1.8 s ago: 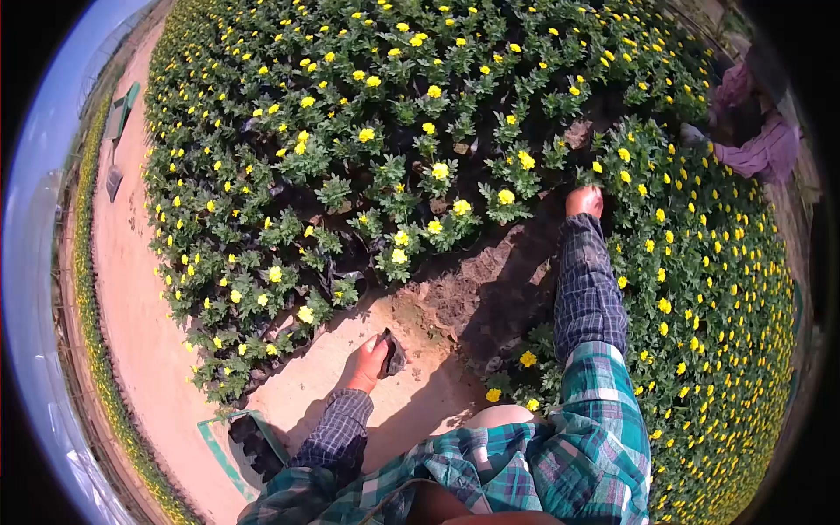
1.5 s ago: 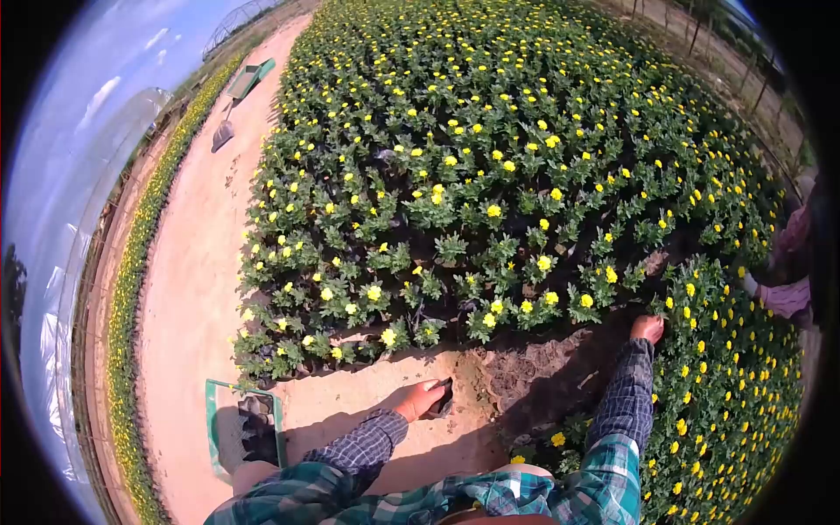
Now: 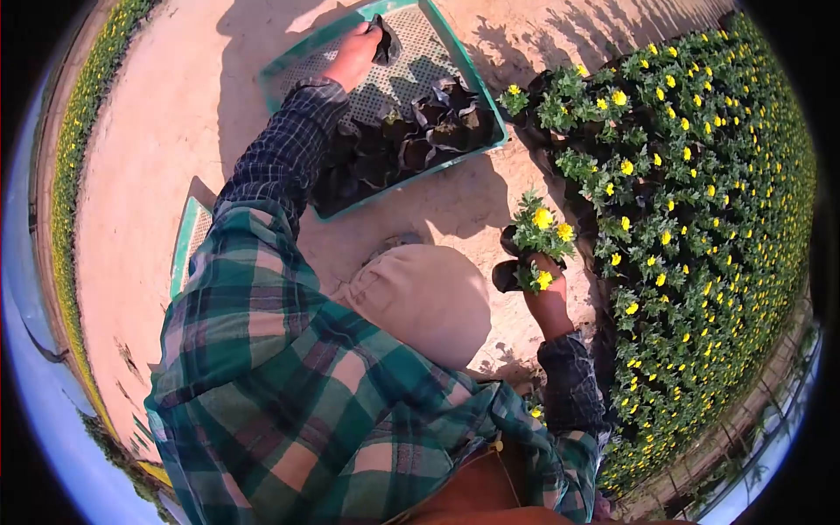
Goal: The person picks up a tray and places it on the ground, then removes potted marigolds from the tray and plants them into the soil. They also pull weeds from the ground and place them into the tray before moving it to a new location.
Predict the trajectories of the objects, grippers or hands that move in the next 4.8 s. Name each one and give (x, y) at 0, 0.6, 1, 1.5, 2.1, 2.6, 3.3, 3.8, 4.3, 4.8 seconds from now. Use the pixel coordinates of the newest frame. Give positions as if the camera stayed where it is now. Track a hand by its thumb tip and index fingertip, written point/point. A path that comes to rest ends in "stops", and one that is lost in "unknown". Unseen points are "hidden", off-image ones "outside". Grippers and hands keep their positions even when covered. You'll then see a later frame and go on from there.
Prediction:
small black plastic pot: (382, 41) (444, 72) (466, 101) hidden hidden hidden hidden hidden hidden hidden
green mesh tray with black pots: (381, 112) (381, 112) (407, 103) (333, 173) (349, 164) stops
bunch of three potted yellow marigolds: (535, 245) (556, 220) (562, 184) (524, 154) (500, 146) (531, 162) (526, 157) stops
pair of potted yellow marigolds: hidden hidden hidden hidden hidden hidden (541, 408) (585, 265) (571, 246) (571, 246)
pair of potted yellow marigolds: hidden hidden hidden hidden hidden hidden hidden hidden (551, 420) (568, 405)
left hand: (381, 30)/(388, 28) (445, 59)/(436, 61) (488, 76)/(482, 71) (381, 116)/(371, 118) (453, 138)/(452, 146) (495, 219)/(489, 223) (512, 287)/(507, 285) (506, 215)/(502, 216) (500, 174)/(495, 176) (503, 190)/(500, 192)
right hand: (527, 270)/(528, 256) (527, 252)/(530, 242) (532, 207)/(539, 199) (503, 183)/(506, 170) (481, 201)/(484, 192) (521, 225)/(528, 220) (523, 395)/(525, 399) (555, 258)/(558, 260) (537, 381)/(550, 385) (551, 388)/(551, 393)

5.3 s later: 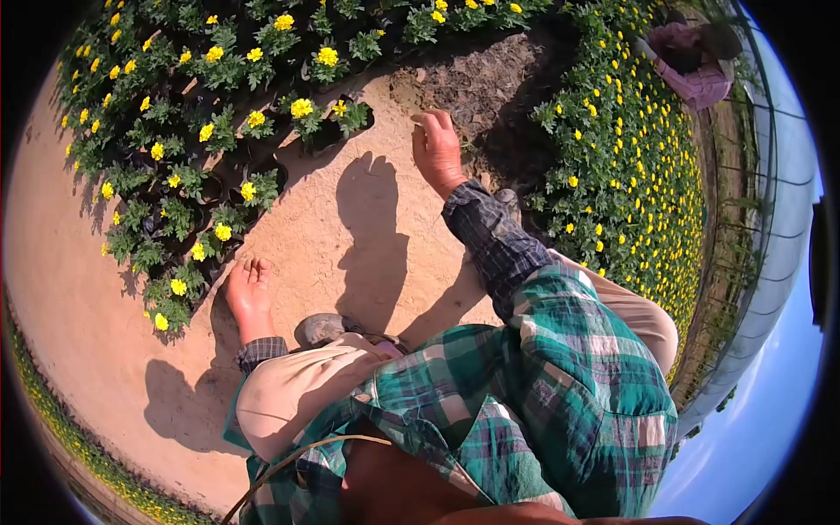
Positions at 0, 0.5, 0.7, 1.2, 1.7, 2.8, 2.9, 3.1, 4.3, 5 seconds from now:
pair of potted yellow marigolds: hidden (538, 103) (467, 71) (404, 75) (404, 75) (404, 75) (404, 75) (404, 75) (404, 75) hidden
pair of potted yellow marigolds: hidden hidden hidden hidden (572, 101) (472, 54) stops
leafy potted marigolds with small blooms: hidden hidden hidden hidden hidden (572, 79) (563, 56) (513, 40) stops
left hand: (238, 260)/(245, 259) (244, 259)/(248, 258) (247, 258)/(252, 258) (229, 266)/(233, 266) (127, 309)/(138, 309) (322, 257)/(304, 238) (319, 261)/(301, 244) (313, 261)/(296, 249) (303, 268)/(291, 259) (519, 109)/(516, 96)
right hand: (424, 131)/(422, 120) (520, 124)/(523, 120) (454, 101)/(454, 93) (539, 131)/(532, 125) (543, 116)/(544, 113) (544, 98)/(546, 96) (535, 76)/(537, 72) (519, 70)/(516, 64) (539, 57)/(535, 51) (554, 28)/(557, 25)

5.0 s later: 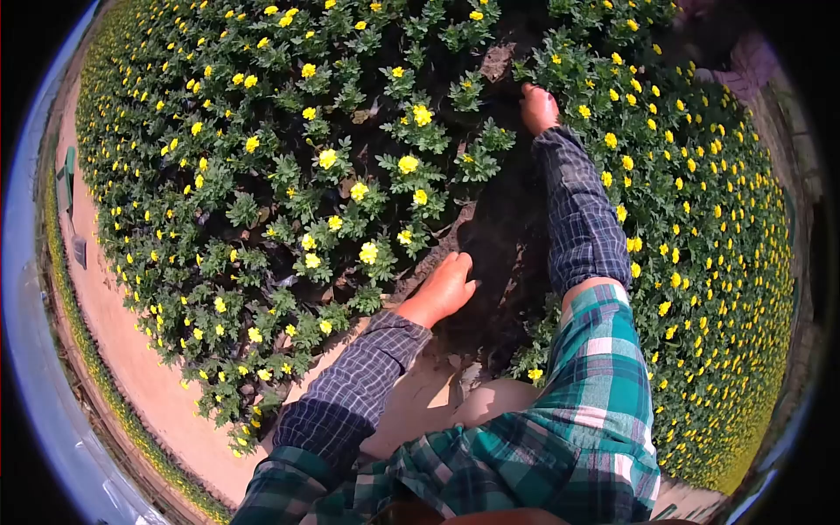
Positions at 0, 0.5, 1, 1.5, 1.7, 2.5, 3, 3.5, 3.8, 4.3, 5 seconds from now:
potted marigolds with yellow blooms: (541, 72) (479, 20) (467, 26) (467, 26) (467, 26) (467, 26) (467, 26) hidden hidden hidden hidden
leafy green potted marigold: hidden hidden (523, 3) (541, 49) (507, 53) (504, 49) (504, 49) hidden hidden hidden hidden
bunch of leafy marigolds in black pots: hidden hidden hidden hidden hidden (564, 51) (573, 55) (514, 129) (407, 286) (273, 448) (269, 449)
left hand: (469, 286)/(463, 270) (459, 278)/(456, 250) (458, 267)/(457, 256) (460, 253)/(457, 250) (456, 259)/(457, 250) (459, 263)/(458, 252) (454, 269)/(455, 249) (464, 282)/(459, 253) (390, 371)/(392, 363) (282, 452)/(275, 450) (267, 472)/(275, 465)
right hand: (521, 100)/(524, 92) (524, 45)/(519, 40) (525, 34)/(526, 28) (511, 72)/(516, 68) (503, 77)/(500, 71) (550, 68)/(551, 67) (554, 70)/(553, 66) (514, 156)/(514, 147) (423, 309)/(418, 302) (295, 449)/(290, 452) (285, 453)/(279, 453)

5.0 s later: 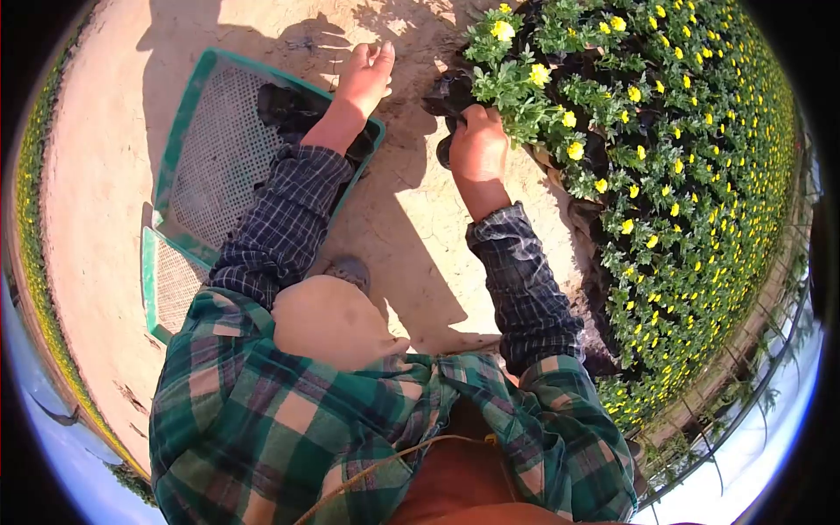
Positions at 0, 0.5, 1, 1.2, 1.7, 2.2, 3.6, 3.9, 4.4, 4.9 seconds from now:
bunch of leafy marigolds in black pots: (483, 105) (488, 131) (480, 114) stops
pair of small seedlings in black pots: hidden hidden hidden hidden hidden hidden (524, 325) (510, 307) (505, 301) (549, 215)
small weed sprig: hidden hidden hidden hidden hidden hidden hidden hidden (496, 278) (459, 297)
left hand: (390, 46)/(385, 57) (412, 74)/(412, 67) (398, 73)/(402, 73) (403, 71)/(403, 71) (634, 229)/(637, 202) unknown
right hand: (462, 128)/(466, 116) (488, 161)/(493, 143) (475, 217)/(477, 208) (491, 252)/(495, 251) (510, 237)/(511, 236) unknown

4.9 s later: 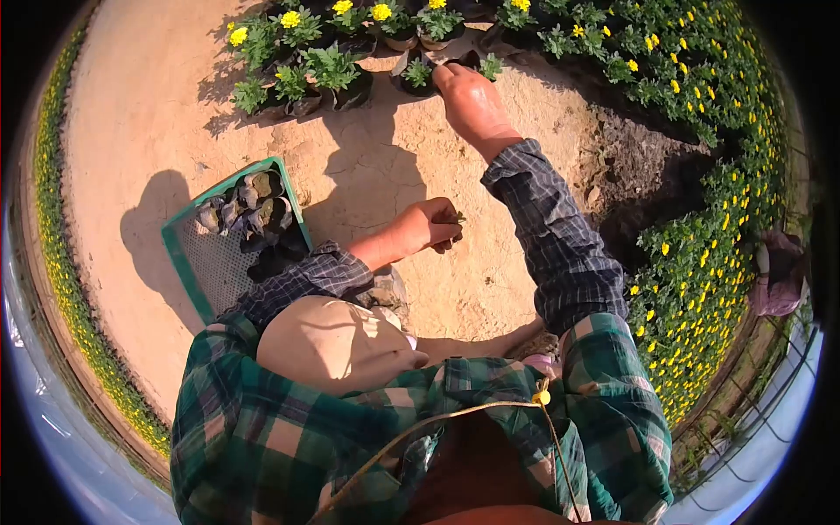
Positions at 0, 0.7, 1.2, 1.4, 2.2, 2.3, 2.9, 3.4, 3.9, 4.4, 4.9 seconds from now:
pair of small seedlings in black pots: (444, 72) (426, 68) (426, 68) (426, 68) (426, 68) (426, 68) (426, 68) (426, 68) (426, 68) (426, 68) hidden
small weed sprig: (458, 219) (447, 231) (449, 236) (445, 238) (440, 226) (440, 228) (426, 228) (415, 229) (424, 228) (428, 230) (360, 184)
pair of potted marigolds with one bloom: hidden (651, 244) (615, 136) (537, 66) (527, 73) stops
bushy green potted marigolds: hidden hidden hidden hidden (674, 220) (664, 191) (599, 94) stops
leafy potted marigolds with small blooms: hidden hidden hidden hidden hidden hidden hidden (691, 225) (649, 124) stops
left hand: (458, 228)/(454, 226) (447, 240)/(443, 236) (449, 243)/(444, 239) (450, 243)/(447, 238) (442, 236)/(436, 232) (440, 238)/(435, 234) (429, 237)/(425, 234) (417, 239)/(413, 234) (423, 239)/(421, 234) (430, 239)/(427, 236) (361, 194)/(358, 191)
right hand: (449, 93)/(446, 86) (628, 251)/(638, 244) (595, 153)/(602, 154) (525, 99)/(525, 97) (642, 218)/(646, 222) (638, 191)/(642, 195) (645, 214)/(656, 209) (657, 218)/(660, 221) (615, 138)/(627, 128) (620, 139)/(629, 127) (662, 243)/(664, 228)

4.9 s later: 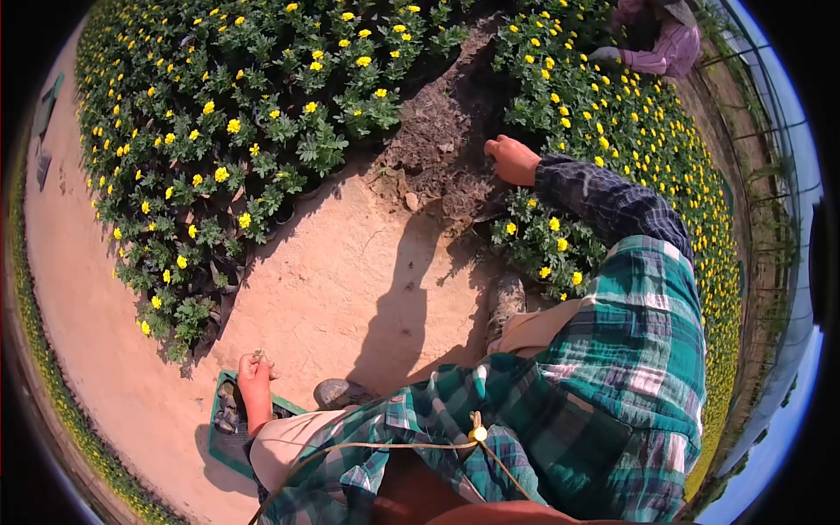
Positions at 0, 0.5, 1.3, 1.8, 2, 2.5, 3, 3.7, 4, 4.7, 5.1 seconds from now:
potted yellow marigold and small seedling: hidden (518, 64) (435, 82) (428, 88) stops
pair of potted marigolds with one bloom: hidden hidden hidden (511, 45) (508, 43) (510, 47) (470, 68) stops
potted yellow marigold: hidden hidden hidden hidden hidden hidden hidden (495, 44) (478, 39) (468, 40) (468, 40)
left hand: (264, 361)/(262, 360) (250, 431)/(247, 436) (479, 172)/(474, 164) (453, 146)/(441, 128) (452, 149)/(440, 129) (446, 144)/(438, 131) (446, 145)/(437, 133) (445, 148)/(440, 134) (441, 151)/(435, 138) (441, 138)/(438, 137) (444, 126)/(442, 133)
right hand: (498, 164)/(487, 152) (488, 81)/(498, 78) (434, 104)/(434, 98) (497, 61)/(503, 63) (492, 61)/(495, 60) (500, 67)/(508, 72) (470, 78)/(470, 73) (499, 48)/(502, 44) (483, 41)/(487, 42) (502, 10)/(506, 11) (503, 18)/(504, 22)

